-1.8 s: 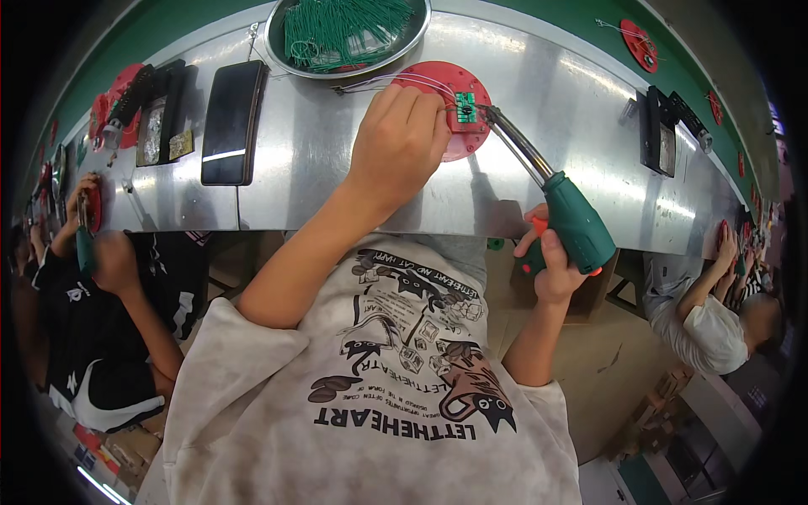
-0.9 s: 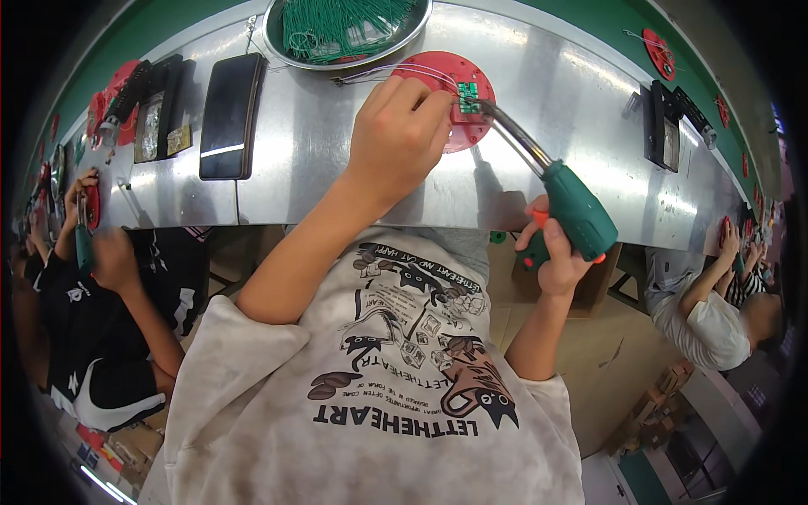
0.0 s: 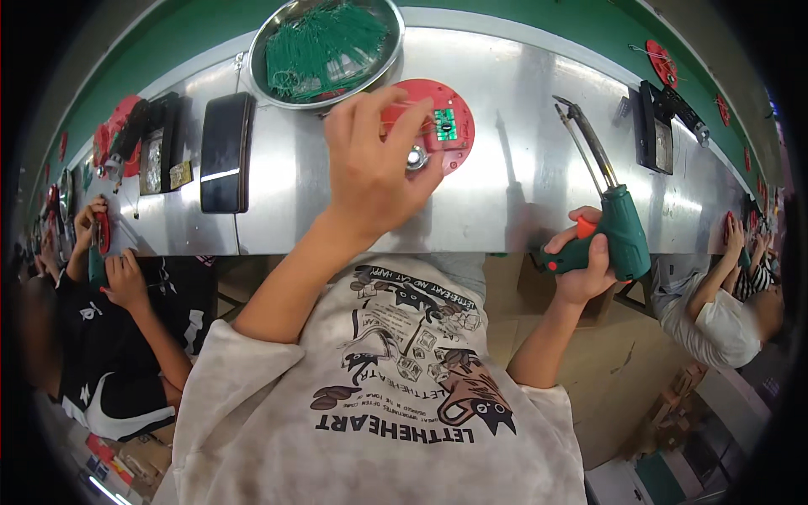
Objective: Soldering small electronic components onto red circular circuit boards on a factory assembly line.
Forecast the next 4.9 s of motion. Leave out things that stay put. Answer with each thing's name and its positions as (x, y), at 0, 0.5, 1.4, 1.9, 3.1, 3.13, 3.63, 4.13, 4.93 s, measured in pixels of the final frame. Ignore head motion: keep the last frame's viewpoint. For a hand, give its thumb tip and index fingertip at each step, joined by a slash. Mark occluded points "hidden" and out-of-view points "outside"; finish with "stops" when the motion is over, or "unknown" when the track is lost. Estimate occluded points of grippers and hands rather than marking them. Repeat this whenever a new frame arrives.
green soldering gun: (619, 230) (637, 244) (638, 232) (642, 226) (642, 221) (641, 222) (641, 218) (640, 217) (541, 262)
red circular board: (427, 126) outside outside stops
red circular board: hidden outside (576, 75) (431, 156) stops
thin green wire: hidden hidden hidden hidden hidden hidden (368, 55) (381, 123) (435, 155)
left hand: (433, 144)/(430, 114) outside (570, 66)/(594, 59) (364, 47)/(374, 34) (344, 32)/(337, 24) (343, 31)/(336, 22) (361, 44)/(355, 43) (384, 113)/(393, 105) (424, 162)/(422, 156)
right hand: (600, 236)/(596, 205) (630, 245)/(614, 220) (634, 232)/(611, 209) (638, 224)/(618, 206) (637, 218)/(612, 203) (637, 217)/(612, 202) (635, 217)/(612, 202) (629, 220)/(608, 202) (513, 280)/(515, 249)

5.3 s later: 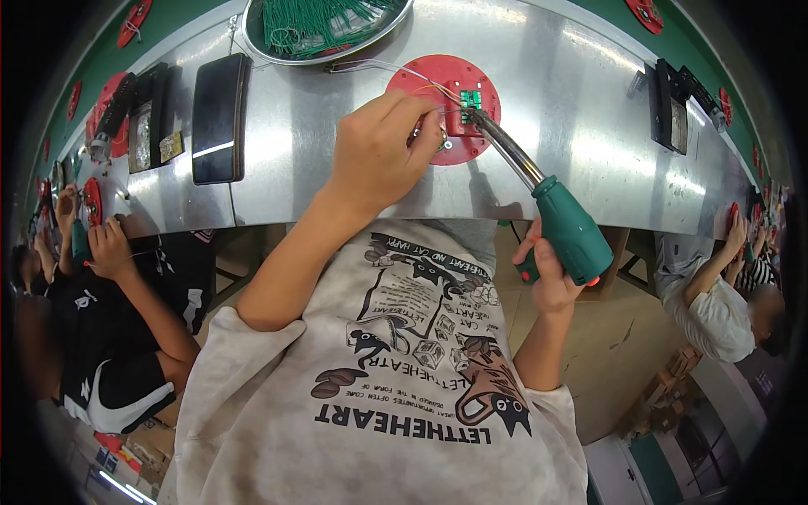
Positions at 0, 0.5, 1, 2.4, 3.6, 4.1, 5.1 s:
green soldering gun: (568, 227) (591, 233) (586, 235) (602, 236) (663, 211) (650, 230) (661, 214)
red circular board: (447, 109) (447, 109) (447, 109) (447, 109) (538, 89) outside hidden
left hand: (435, 117)/(432, 114) (434, 117)/(433, 113) (429, 117)/(434, 103) (438, 121)/(442, 113) (463, 109)/(487, 61) outside (499, 138)/(495, 126)
right hand: (536, 246)/(539, 212) (566, 247)/(561, 213) (558, 249)/(559, 208) (572, 247)/(565, 213) (657, 210)/(637, 181) (645, 228)/(629, 196) (655, 210)/(637, 182)

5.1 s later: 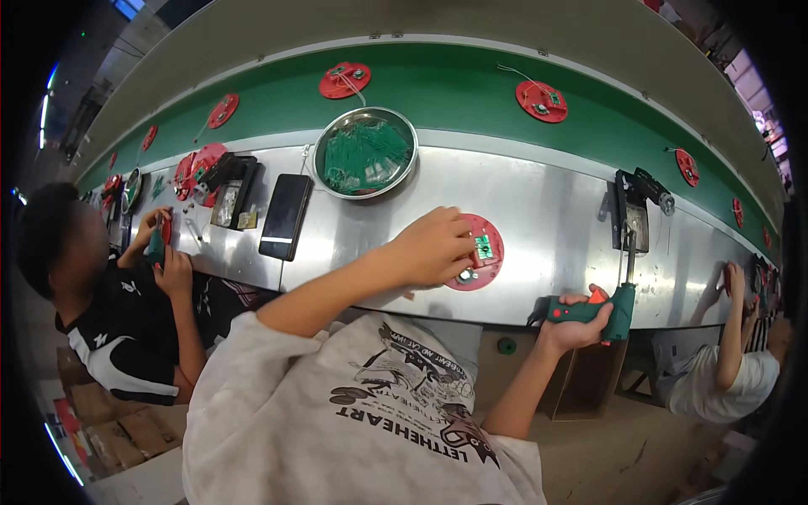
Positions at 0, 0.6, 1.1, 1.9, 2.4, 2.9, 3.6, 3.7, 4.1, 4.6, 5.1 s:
red circular board: (472, 251) (446, 251) (446, 250) (438, 247) (439, 249) (437, 249) stops
red circular board: (345, 80) (345, 80) (345, 80) (345, 80) (345, 80) (345, 80) (345, 80) (345, 80) (345, 80) (491, 92) (478, 192)
left hand: (468, 264)/(467, 255) (434, 274)/(436, 260) (433, 273)/(435, 259) (427, 264)/(423, 256) (427, 263)/(423, 258) (426, 264)/(424, 257) (427, 266)/(421, 260) (427, 266)/(421, 260) (429, 242)/(424, 232) (500, 99)/(492, 88) (464, 190)/(464, 177)

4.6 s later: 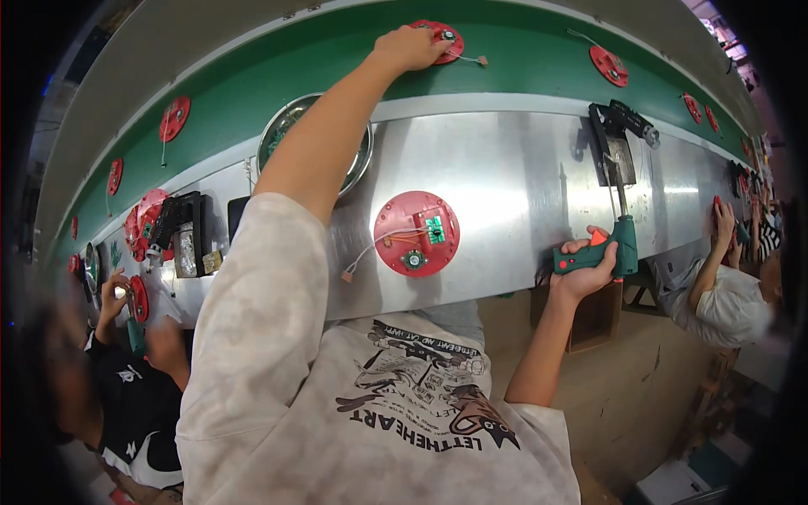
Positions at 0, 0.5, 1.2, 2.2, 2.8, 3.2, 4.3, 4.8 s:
green soldering gun: (624, 244) (626, 241) (625, 242) (623, 242) (615, 251) (544, 295) stops
red circular board: (436, 42) (451, 161) stops
thin green wire: hidden hidden hidden hidden (393, 205) (424, 232) stops
left hand: (447, 47)/(434, 37) (436, 161)/(431, 145) (343, 133)/(341, 127) (343, 138)/(342, 133) (385, 208)/(386, 199) (417, 240)/(416, 235) stops
right hand: (615, 245)/(594, 230) (620, 241)/(597, 225) (617, 242)/(594, 227) (616, 242)/(593, 225) (603, 255)/(584, 232) (519, 315)/(519, 279) (528, 309)/(525, 276) (522, 315)/(522, 277)

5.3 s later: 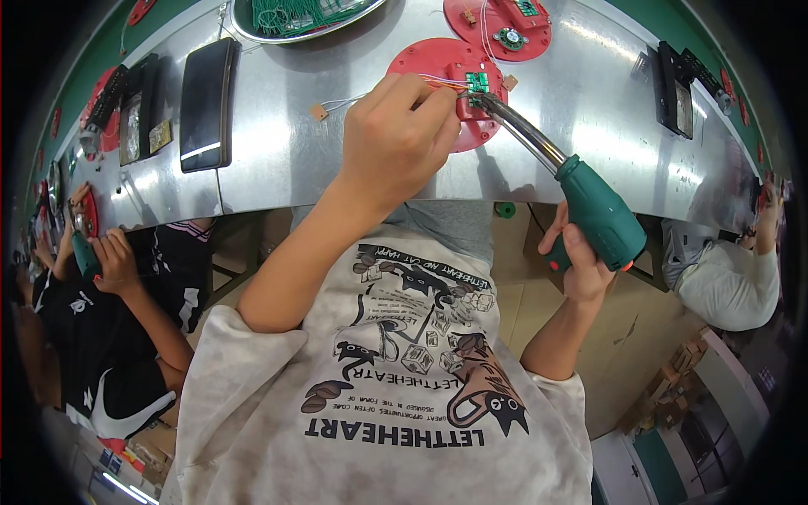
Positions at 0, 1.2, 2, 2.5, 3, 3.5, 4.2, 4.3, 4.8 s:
green soldering gun: (596, 210) (656, 163) (657, 175) (652, 184) (656, 184) (663, 183) stops
red circular board: (449, 93) (449, 93) (483, 95) hidden hidden hidden hidden hidden hidden
red circular board: hidden hidden hidden hidden hidden (445, 66) (413, 114) stops
left hand: (449, 108)/(449, 103) (450, 112)/(453, 100) (457, 116)/(473, 58) outside outside (407, 57)/(391, 49) outside outside outside
right hand: (566, 232)/(566, 193) (645, 169)/(621, 146) (647, 177)/(622, 152) (643, 186)/(624, 162) (648, 184)/(628, 161) stops

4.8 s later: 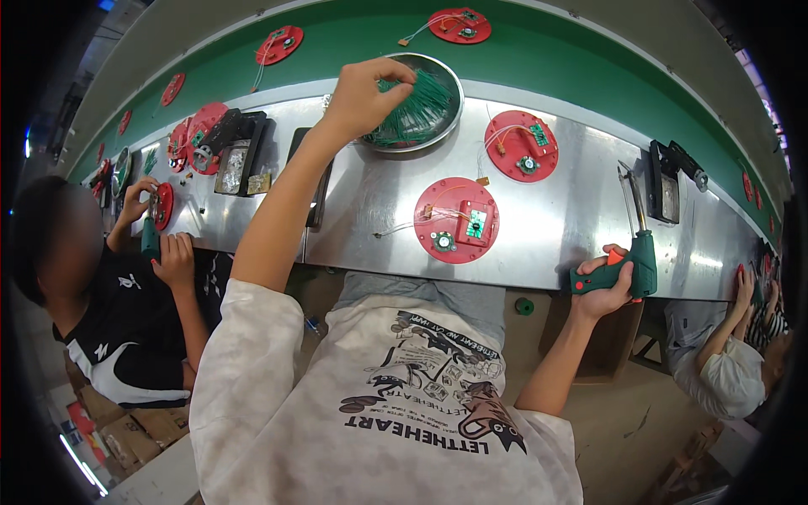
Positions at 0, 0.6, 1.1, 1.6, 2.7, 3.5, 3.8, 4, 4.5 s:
green soldering gun: (641, 263) (567, 305) (562, 307) (567, 305) (567, 308) (568, 301) (594, 303) (599, 307) (611, 286)
thin green wire: (412, 83) (457, 217) (458, 221) (459, 221) (463, 220) stops
left hand: (408, 91)/(410, 86) (446, 226)/(446, 221) (444, 227)/(444, 221) (443, 226)/(444, 221) (446, 225)/(452, 218) (454, 229)/(458, 221) (455, 228)/(459, 220) (455, 228)/(458, 221) (451, 235)/(457, 224)
right hand: (631, 264)/(617, 247) (540, 318)/(545, 285) (532, 322)/(541, 291) (541, 323)/(546, 291) (543, 322)/(548, 287) (545, 320)/(544, 293) (573, 317)/(567, 292) (577, 320)/(570, 296) (591, 293)/(583, 272)

